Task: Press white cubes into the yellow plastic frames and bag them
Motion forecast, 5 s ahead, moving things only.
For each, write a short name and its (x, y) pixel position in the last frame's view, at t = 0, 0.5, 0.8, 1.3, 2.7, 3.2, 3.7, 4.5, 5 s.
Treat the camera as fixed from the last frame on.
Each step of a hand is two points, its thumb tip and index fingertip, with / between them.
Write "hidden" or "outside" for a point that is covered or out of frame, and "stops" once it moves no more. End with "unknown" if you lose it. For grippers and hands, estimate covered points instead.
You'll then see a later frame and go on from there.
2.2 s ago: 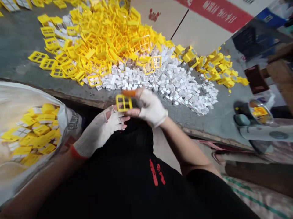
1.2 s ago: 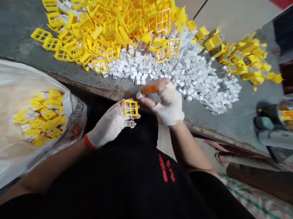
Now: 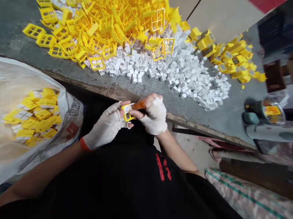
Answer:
yellow four-cell plastic frame: (129, 112) (125, 107) (124, 106) (123, 108) (126, 107) (120, 98) (122, 101) (127, 109) (125, 112)
yellow plastic housing: hidden hidden hidden hidden hidden hidden (209, 25) (154, 93) (145, 98)
small white cube: (126, 109) (122, 104) (121, 103) (120, 105) (123, 104) (117, 94) (120, 98) (125, 106) (122, 108)
small white cube: (130, 108) (127, 104) (125, 103) (124, 104) hidden (122, 95) (125, 98) (130, 106) (128, 108)
small white cube: hidden hidden (148, 81) (121, 111) (124, 111) (118, 101) (120, 104) (125, 112) (123, 115)
small white cube: hidden hidden hidden hidden (129, 109) (123, 101) (125, 104) (130, 111) (129, 115)
left hand: (127, 109)/(127, 104) (123, 102)/(123, 102) (122, 101)/(122, 100) (121, 104)/(120, 101) (123, 101)/(124, 101) (121, 94)/(118, 89) unknown
right hand: (126, 111)/(131, 108) (155, 76)/(154, 75) (147, 83)/(147, 86) (141, 96)/(137, 93) (128, 113)/(128, 111) (199, 44)/(196, 43) (200, 24)/(205, 22) (156, 98)/(155, 86) (140, 105)/(143, 90)

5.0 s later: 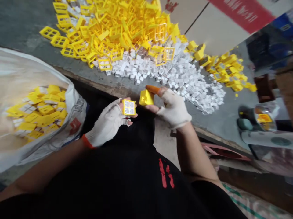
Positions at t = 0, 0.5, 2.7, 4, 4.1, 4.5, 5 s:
yellow four-cell plastic frame: (169, 54) (169, 54) (169, 54) (129, 108) (129, 108) (124, 108) (124, 106)
yellow plastic housing: (146, 98) (137, 109) hidden hidden hidden hidden hidden
small white cube: hidden hidden hidden (134, 97) (133, 100) (125, 100) (123, 100)
left hand: (126, 101)/(127, 101) (132, 105)/(133, 104) unknown
right hand: (142, 104)/(145, 90) (135, 119)/(132, 100) (165, 58)/(169, 47) (132, 100)/(135, 99) (129, 101)/(134, 103) (138, 92)/(136, 92) (131, 96)/(132, 95)

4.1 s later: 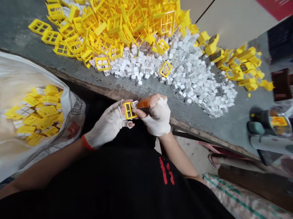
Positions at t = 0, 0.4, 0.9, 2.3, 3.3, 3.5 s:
yellow four-cell plastic frame: (130, 110) (125, 109) (125, 107) (130, 109) (121, 107) (124, 108)
small white cube: (135, 105) (126, 106) (124, 104) (132, 109) (120, 103) (124, 105)
small white cube: hidden hidden (135, 100) (126, 115) (116, 110) (120, 111)
small white cube: hidden hidden hidden (136, 115) (122, 109) (125, 111)
left hand: (128, 104)/(131, 102) (121, 103)/(124, 104) (118, 101)/(121, 100) (125, 103)/(128, 104) (114, 101)/(115, 101) (117, 102)/(120, 103)
right hand: (131, 107)/(136, 107) (141, 95)/(138, 94) (133, 100)/(134, 97) (137, 119)/(135, 114) (136, 84)/(132, 81) (143, 96)/(133, 91)

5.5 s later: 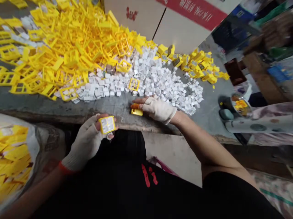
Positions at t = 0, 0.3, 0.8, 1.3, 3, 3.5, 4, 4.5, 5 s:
yellow four-cell plastic frame: (108, 125) (107, 135) (105, 146) (108, 154) hidden hidden hidden hidden hidden
yellow four-cell plastic frame: (134, 85) (134, 85) (134, 85) (134, 85) (134, 85) (125, 99) (112, 121) (90, 143) (95, 138)
yellow plastic housing: (136, 110) (137, 109) (114, 145) (116, 150) hidden hidden hidden hidden hidden
small white cube: (110, 121) (109, 131) hidden hidden hidden hidden hidden hidden hidden
small white cube: (105, 128) (104, 139) hidden hidden hidden hidden hidden hidden hidden
small white cube: (111, 127) (110, 138) hidden hidden hidden hidden hidden hidden hidden
small white cube: (104, 122) (103, 133) hidden hidden hidden hidden hidden hidden hidden
left hand: (105, 123)/(106, 118) (103, 131)/(105, 126) (104, 142)/(108, 131) (107, 152)/(111, 136) unknown
right hand: (144, 110)/(130, 108) (138, 114)/(135, 102) (114, 159)/(110, 130) (120, 162)/(113, 139) unknown

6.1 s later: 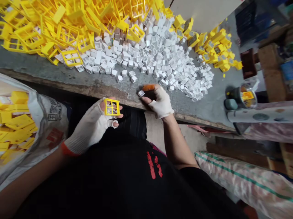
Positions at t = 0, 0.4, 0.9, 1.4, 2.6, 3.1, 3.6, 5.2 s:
yellow four-cell plastic frame: (112, 107) (120, 111) (113, 107) (115, 108) (120, 118) (115, 114) (113, 104) hidden
small white cube: (141, 94) (123, 107) (113, 102) (112, 105) hidden (116, 112) hidden hidden
small white cube: hidden hidden (133, 80) (130, 92) (116, 115) (111, 110) (102, 104) hidden
small white cube: hidden hidden hidden hidden hidden (131, 74) (111, 107) hidden
left hand: (109, 103)/(113, 102) (115, 106)/(119, 105) (106, 98)/(108, 101) (109, 104)/(109, 101) (111, 106)/(120, 117) (108, 107)/(114, 110) (102, 104)/(103, 97) unknown
right hand: (140, 97)/(141, 91) (123, 112)/(124, 108) (133, 85)/(136, 79) (130, 94)/(131, 88) (118, 119)/(111, 115) (137, 83)/(130, 78) (114, 109)/(112, 104) (164, 77)/(158, 72)

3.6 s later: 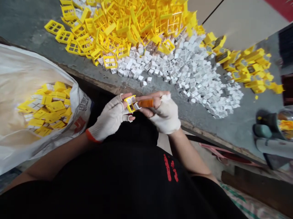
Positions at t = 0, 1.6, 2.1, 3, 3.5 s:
yellow four-cell plastic frame: (132, 104) hidden hidden (135, 108) (135, 117)
yellow plastic housing: hidden hidden (248, 72) (172, 99) (146, 117)
right hand: (139, 108)/(136, 103) (190, 87)/(184, 81) (243, 71)/(247, 69) (167, 105)/(168, 91) (139, 135)/(142, 105)

